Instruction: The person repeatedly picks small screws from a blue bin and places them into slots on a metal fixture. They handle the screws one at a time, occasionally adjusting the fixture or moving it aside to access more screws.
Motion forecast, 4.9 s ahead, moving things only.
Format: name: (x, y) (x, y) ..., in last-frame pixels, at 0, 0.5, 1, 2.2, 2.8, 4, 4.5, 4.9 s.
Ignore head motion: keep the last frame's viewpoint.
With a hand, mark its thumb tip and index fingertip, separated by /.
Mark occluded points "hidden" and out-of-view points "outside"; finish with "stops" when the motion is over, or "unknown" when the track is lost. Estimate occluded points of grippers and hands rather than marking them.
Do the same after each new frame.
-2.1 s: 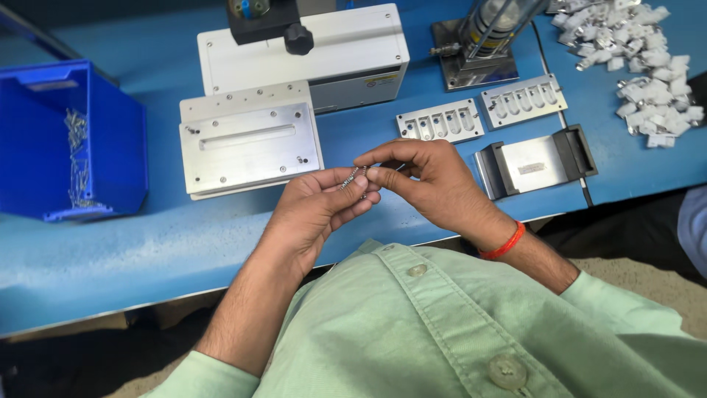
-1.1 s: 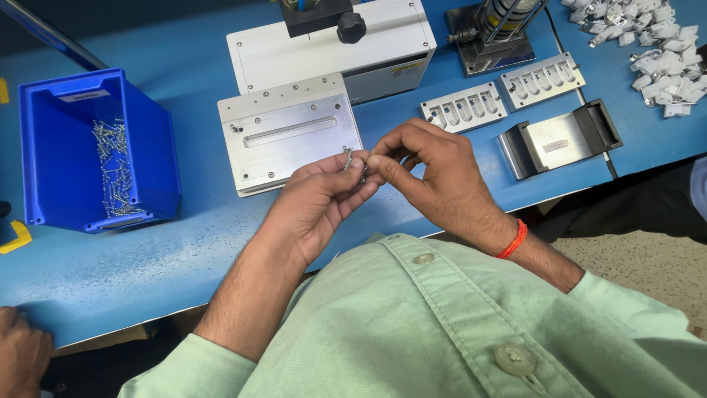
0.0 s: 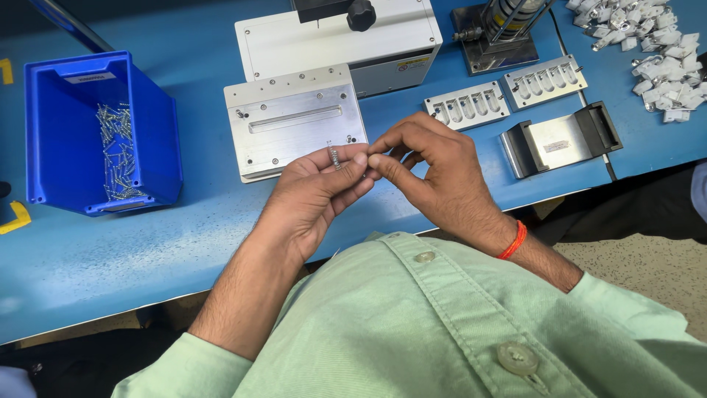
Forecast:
bunch of small screws: (337, 159) (333, 163) (329, 163) (298, 200) (280, 231) (300, 243) (244, 271) (271, 247)
metal fixture loaded with five parts: hidden hidden hidden (557, 146) (308, 133) (316, 139) stops
left hand: (360, 158)/(367, 153) (360, 163)/(362, 158) (357, 161)/(360, 157) (315, 199)/(321, 195) (291, 223)/(298, 218) (308, 236)/(317, 229) (255, 258)/(264, 249) (281, 239)/(290, 231)
right hand: (372, 164)/(378, 153) (372, 164)/(374, 155) (366, 190)/(359, 156) (569, 171)/(559, 121) (331, 159)/(314, 93) outside (444, 76)/(444, 71) (321, 251)/(292, 220)

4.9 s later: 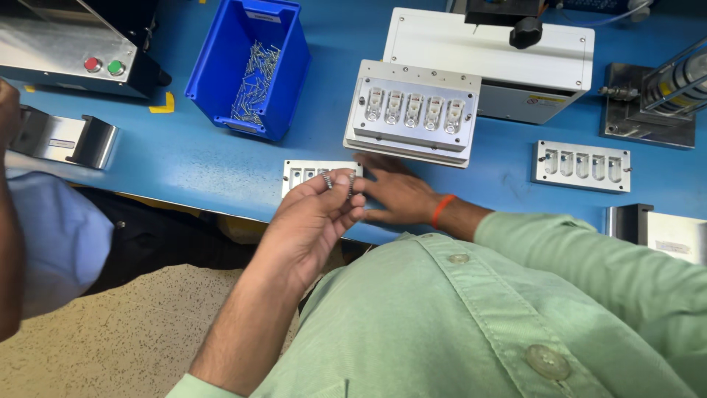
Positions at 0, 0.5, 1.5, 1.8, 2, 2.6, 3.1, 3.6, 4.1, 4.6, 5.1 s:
bunch of small screws: (334, 181) (344, 161) (415, 148) (437, 137) (435, 138) (400, 132) (396, 129) (398, 131) (400, 131) (396, 126) (399, 123)
empty five-slot metal fixture: (321, 179) (417, 160) (610, 112) stops
small screw: hidden hidden hidden (462, 151) (460, 152) (525, 96) (502, 90) (502, 97) (523, 81) hidden hidden
left hand: (345, 177)/(354, 176) (357, 160)/(366, 158) (431, 149)/(439, 154) (457, 144)/(463, 151) (456, 143)/(463, 148) (426, 132)/(433, 134) (417, 134)/(426, 126) (424, 136)/(431, 129) (429, 138)/(433, 132) (427, 131)/(428, 126) (430, 129)/(436, 120)
right hand: (366, 217)/(354, 180) (448, 187)/(443, 160) (501, 179)/(497, 160) (471, 161)/(473, 143) (472, 159)/(474, 145) (537, 98)/(540, 89) (522, 94)/(522, 85) (520, 103)/(521, 94) (536, 85)/(539, 79) (504, 106)/(506, 97) (515, 110)/(522, 90)

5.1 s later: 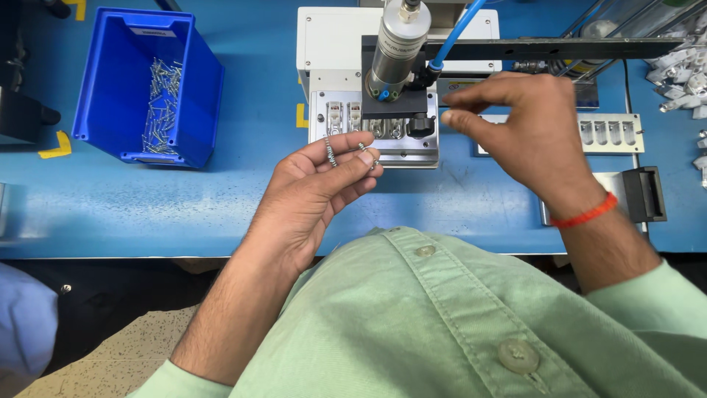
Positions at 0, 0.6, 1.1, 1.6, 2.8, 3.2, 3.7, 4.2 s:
bunch of small screws: (335, 153) (367, 165) (368, 166) (355, 159) (370, 147) (364, 149) (372, 148) (383, 144)
small screw: hidden (409, 180) (471, 94) (438, 104) hidden hidden hidden hidden
small screw: hidden hidden hidden hidden (454, 102) (437, 108) hidden hidden
left hand: (367, 156)/(373, 141) (400, 171)/(406, 159) (404, 175)/(407, 164) (380, 160)/(393, 149) (383, 150)/(398, 150) (368, 155)/(391, 156) (374, 153)/(382, 156) (378, 150)/(390, 154)
right hand: (447, 119)/(451, 97) (419, 187)/(417, 172) (488, 98)/(489, 92) (444, 105)/(441, 96) (465, 108)/(466, 97) (447, 110)/(444, 101) (450, 116)/(456, 107) (396, 142)/(397, 135)

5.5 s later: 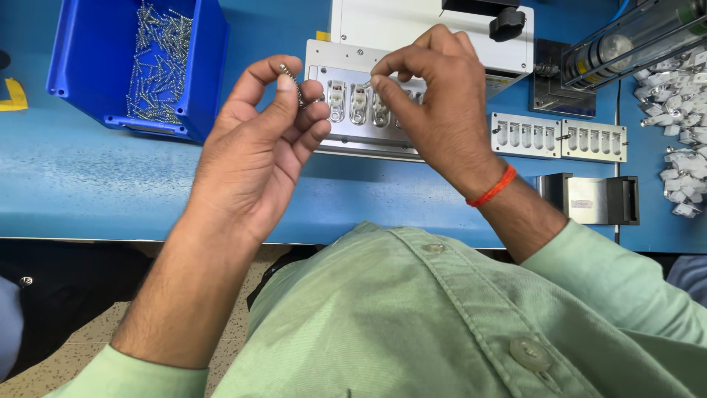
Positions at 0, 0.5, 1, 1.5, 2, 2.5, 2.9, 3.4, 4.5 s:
bunch of small screws: (295, 88) (332, 103) (344, 103) (337, 108) (307, 140) (259, 179) (221, 217) (189, 249) hidden
metal fixture loaded with five parts: (380, 108) (380, 108) (380, 108) (380, 108) (380, 108) (384, 97) (185, 31) (166, 38) hidden
small screw: hidden hidden (349, 106) (350, 68) (336, 108) hidden hidden hidden hidden
left hand: (288, 81)/(295, 71) (327, 107)/(334, 103) (338, 98)/(353, 102) (332, 103)/(350, 112) (304, 141)/(324, 147) (256, 178)/(274, 168) (207, 211)/(216, 196) (159, 222)/(168, 223) (184, 77)/(184, 68)
right hand: (376, 81)/(381, 80) (359, 99)/(354, 71) (361, 106)/(362, 96) (367, 66)/(363, 64) (344, 93)/(346, 87) (365, 148)/(353, 60) (166, 92)/(164, 27) (123, 106)/(94, 19) (405, 217)/(429, 177)

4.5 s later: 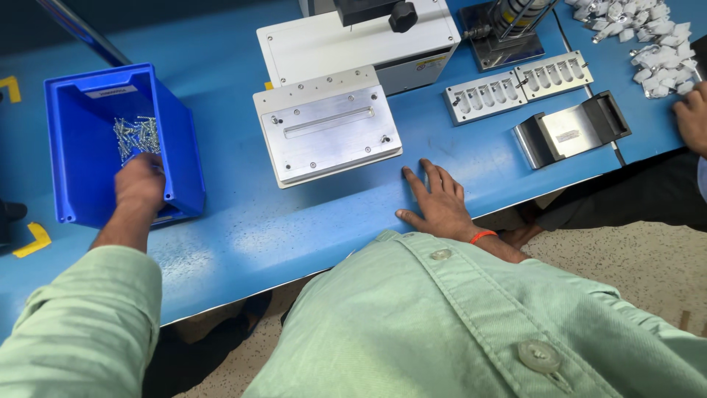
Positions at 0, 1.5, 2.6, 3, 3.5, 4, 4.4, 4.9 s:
handful of small screws: hidden (109, 153) (115, 145) (109, 146) (104, 145) (93, 140) (88, 139) (96, 142)
left hand: (161, 169)/(158, 161) (67, 140)/(97, 132) (107, 139)/(108, 120) (94, 143)/(99, 125) (81, 147)/(89, 128) (73, 147)/(78, 130) (73, 146)/(71, 118) (75, 140)/(81, 109)

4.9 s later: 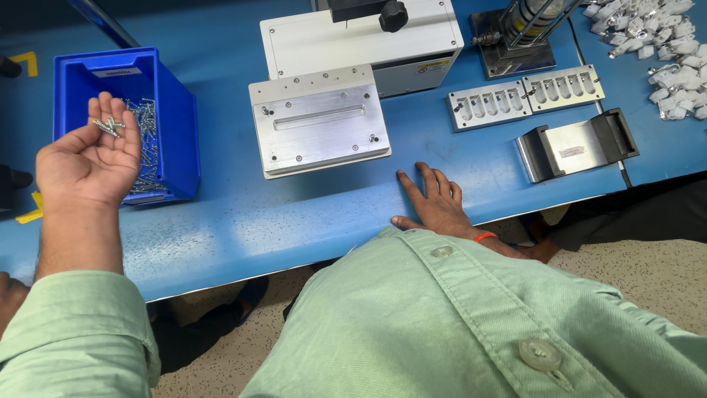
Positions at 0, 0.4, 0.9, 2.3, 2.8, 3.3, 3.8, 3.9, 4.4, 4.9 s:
handful of small screws: (109, 127) (113, 131) (140, 176) hidden hidden hidden hidden hidden hidden hidden
left hand: (90, 125)/(97, 96) (91, 115)/(98, 99) (125, 161)/(116, 151) (314, 208)/(308, 229) (318, 208)/(313, 229) (327, 214)/(325, 234) (317, 273)/(313, 295) (310, 285)/(309, 304) (312, 297)/(315, 311) (310, 299)/(308, 321)

